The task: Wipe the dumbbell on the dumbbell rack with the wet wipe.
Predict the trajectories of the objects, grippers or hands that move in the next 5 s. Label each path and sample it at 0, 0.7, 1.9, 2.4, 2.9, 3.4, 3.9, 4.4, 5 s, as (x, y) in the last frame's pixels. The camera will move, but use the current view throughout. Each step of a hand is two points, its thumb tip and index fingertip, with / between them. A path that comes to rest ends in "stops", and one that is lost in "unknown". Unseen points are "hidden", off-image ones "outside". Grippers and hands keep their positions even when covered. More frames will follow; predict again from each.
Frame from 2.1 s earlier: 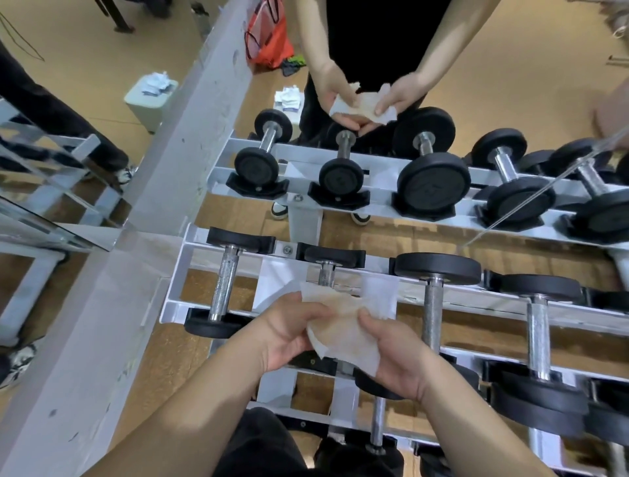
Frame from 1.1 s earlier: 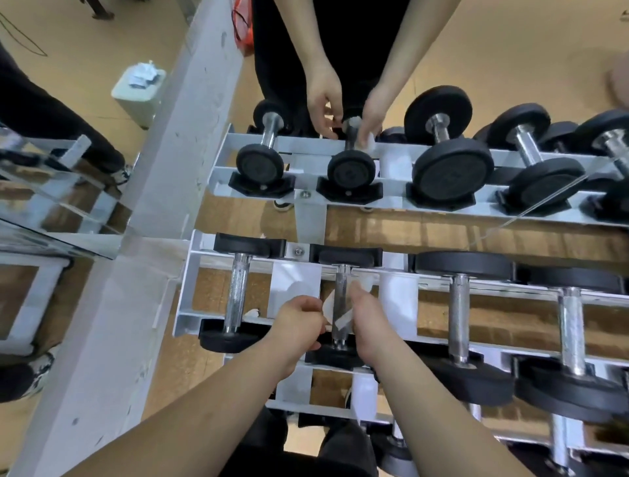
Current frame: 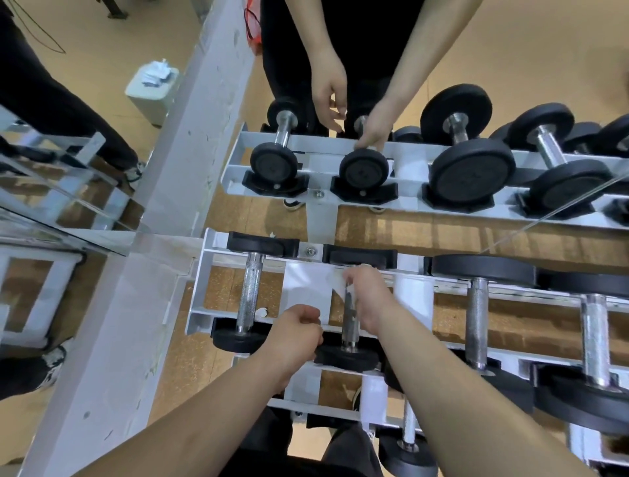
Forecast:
stained white wet wipe: (340, 282) (361, 320) (354, 294) (353, 298) (360, 284) (356, 307) (358, 296) (363, 299) (370, 301)
left hand: (313, 332)/(319, 312) (326, 311)/(330, 319) (366, 302)/(365, 295) (357, 317)/(350, 281) (368, 292)/(353, 272) (344, 306)/(343, 289) (386, 352)/(369, 308) (382, 336)/(361, 300) (376, 313)/(354, 284)
right hand: (342, 285)/(339, 283) (380, 322)/(366, 305) (375, 322)/(367, 311) (382, 298)/(365, 307) (379, 302)/(366, 309) (367, 299)/(361, 312) (367, 302)/(363, 315) (380, 301)/(370, 308) (388, 319)/(377, 327)

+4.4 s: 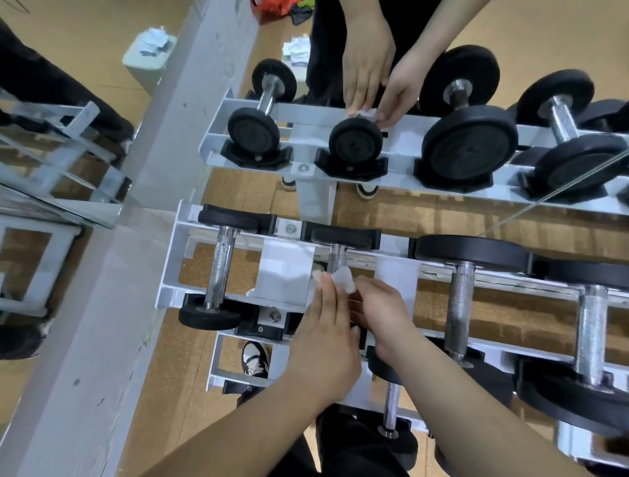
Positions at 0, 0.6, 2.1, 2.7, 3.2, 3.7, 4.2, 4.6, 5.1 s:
stained white wet wipe: (337, 280) (345, 282) (336, 270) (338, 279) (335, 258) (334, 311) (332, 288) (323, 283) (343, 320)
left hand: (354, 320)/(336, 281) (350, 296)/(330, 263) (330, 280)/(329, 283) (335, 282)/(334, 285) (339, 259)/(336, 262) (336, 319)/(335, 323) (342, 304)/(342, 308) (338, 311)/(341, 317) (336, 313)/(328, 317)
right hand: (357, 283)/(345, 290) (363, 303)/(351, 310) (341, 362)/(337, 336) (345, 356)/(329, 339) (343, 357)/(332, 339) (342, 357)/(333, 348) (344, 361)/(337, 345) (345, 360)/(340, 354) (349, 376)/(338, 332)

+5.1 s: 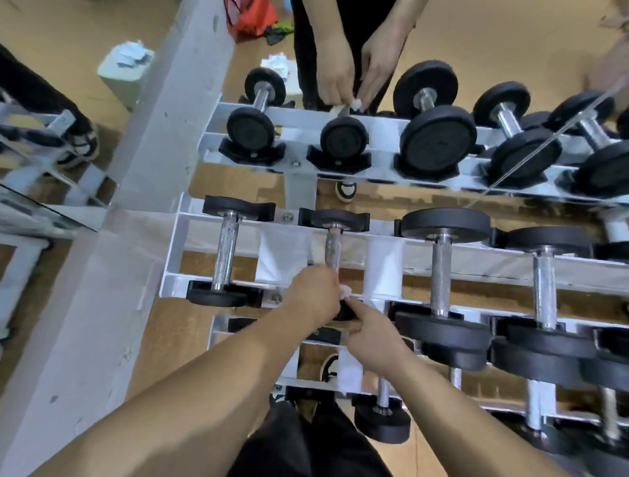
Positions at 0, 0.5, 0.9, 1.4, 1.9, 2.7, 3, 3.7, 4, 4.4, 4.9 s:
stained white wet wipe: (343, 291) (401, 304) (516, 346) (597, 326) (495, 277) (499, 256) (497, 286) (475, 286) (489, 293) (482, 291) (468, 300)
left hand: (337, 285)/(329, 290) (397, 305)/(386, 314) (541, 344)/(524, 323) outside/(626, 345) (471, 263)/(496, 271) (502, 283)/(499, 267) (453, 285)/(472, 284) (470, 275)/(460, 252) (478, 298)/(487, 283) (474, 276)/(463, 282) (478, 278)/(473, 284)
right hand: (353, 338)/(338, 303) (372, 338)/(372, 329) (532, 326)/(505, 330) (588, 306)/(567, 317) (526, 272)/(501, 281) (530, 229)/(524, 254) (553, 223)/(537, 251) (492, 277)/(499, 251) (502, 268)/(506, 238) (504, 274)/(496, 257) (477, 277)/(481, 283)

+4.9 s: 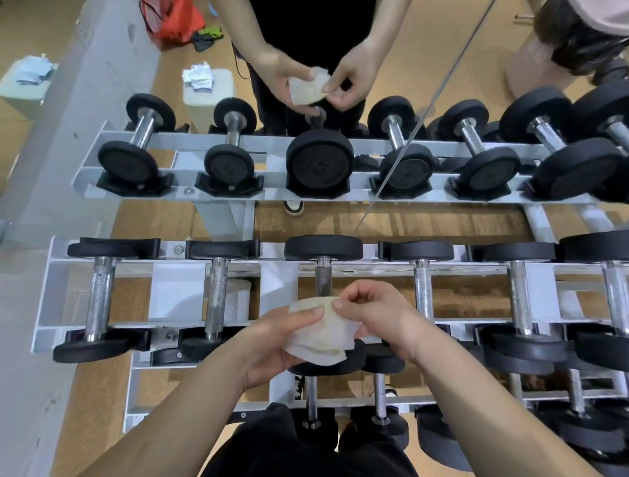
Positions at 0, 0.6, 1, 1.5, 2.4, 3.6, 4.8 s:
stained white wet wipe: (322, 329) (309, 291) (313, 304) (313, 301) (313, 295) (326, 318) (320, 302)
left hand: (323, 310)/(331, 311) (318, 294)/(323, 298) (324, 312)/(337, 312) (318, 280)/(329, 283) (317, 302)/(329, 306) (321, 324)/(322, 327) (319, 311)/(321, 319)
right hand: (333, 305)/(338, 309) (333, 298)/(326, 285) (328, 319)/(330, 306) (322, 322)/(320, 322) (324, 324)/(323, 327) (328, 327)/(322, 329) (340, 327)/(325, 331)

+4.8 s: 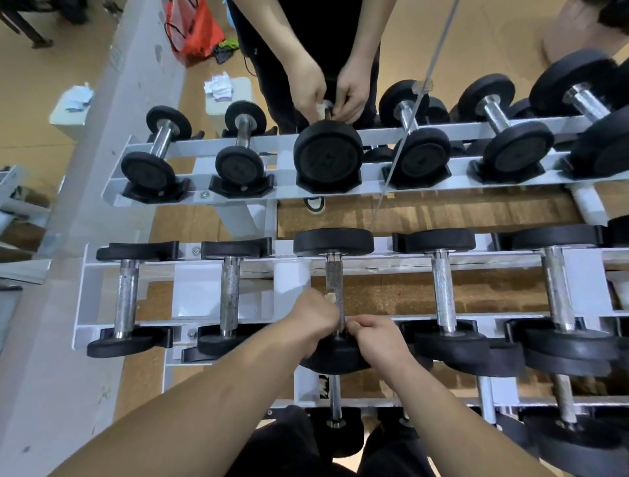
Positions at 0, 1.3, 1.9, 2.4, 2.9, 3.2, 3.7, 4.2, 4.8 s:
stained white wet wipe: (330, 297) (382, 280) (351, 298) (347, 303) (356, 281) (352, 269) (352, 270) (350, 285) (348, 313)
left hand: (330, 307)/(333, 315) (332, 322)/(334, 323) (326, 333)/(331, 341) (330, 336)/(330, 343) stops
right hand: (353, 323)/(337, 326) (384, 280)/(381, 272) (345, 312)/(334, 313) (349, 320)/(346, 323) (352, 281)/(353, 279) (345, 265)/(350, 259) (347, 267)/(352, 258) (343, 281)/(344, 271) (352, 329)/(351, 332)

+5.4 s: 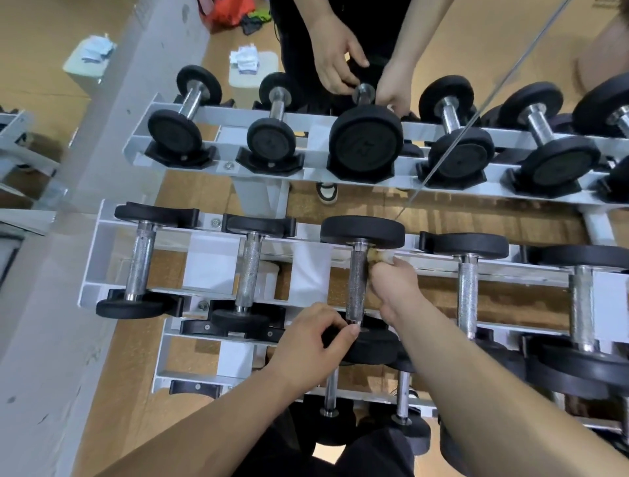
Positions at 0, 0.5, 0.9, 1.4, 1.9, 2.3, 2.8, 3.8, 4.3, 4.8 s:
stained white wet wipe: (378, 259) (383, 264) (375, 316) (364, 308) (322, 269) (376, 259) (368, 285) (372, 273) (370, 312) (374, 296)
left hand: (355, 326)/(349, 333) (356, 327)/(349, 334) (354, 327)/(347, 335) (358, 312)/(359, 298) (308, 262)/(317, 262) (333, 280)/(372, 264) (327, 299)/(373, 303) (345, 293)/(369, 291) (348, 317)/(361, 324) (353, 311)/(365, 310)
right hand: (371, 275)/(365, 267) (378, 274)/(373, 261) (379, 331)/(385, 335) (366, 297)/(356, 300) (384, 291)/(376, 286) (373, 315)/(360, 319) (375, 320)/(368, 340) (374, 321)/(367, 336) (377, 321)/(376, 339) (377, 321)/(366, 332)

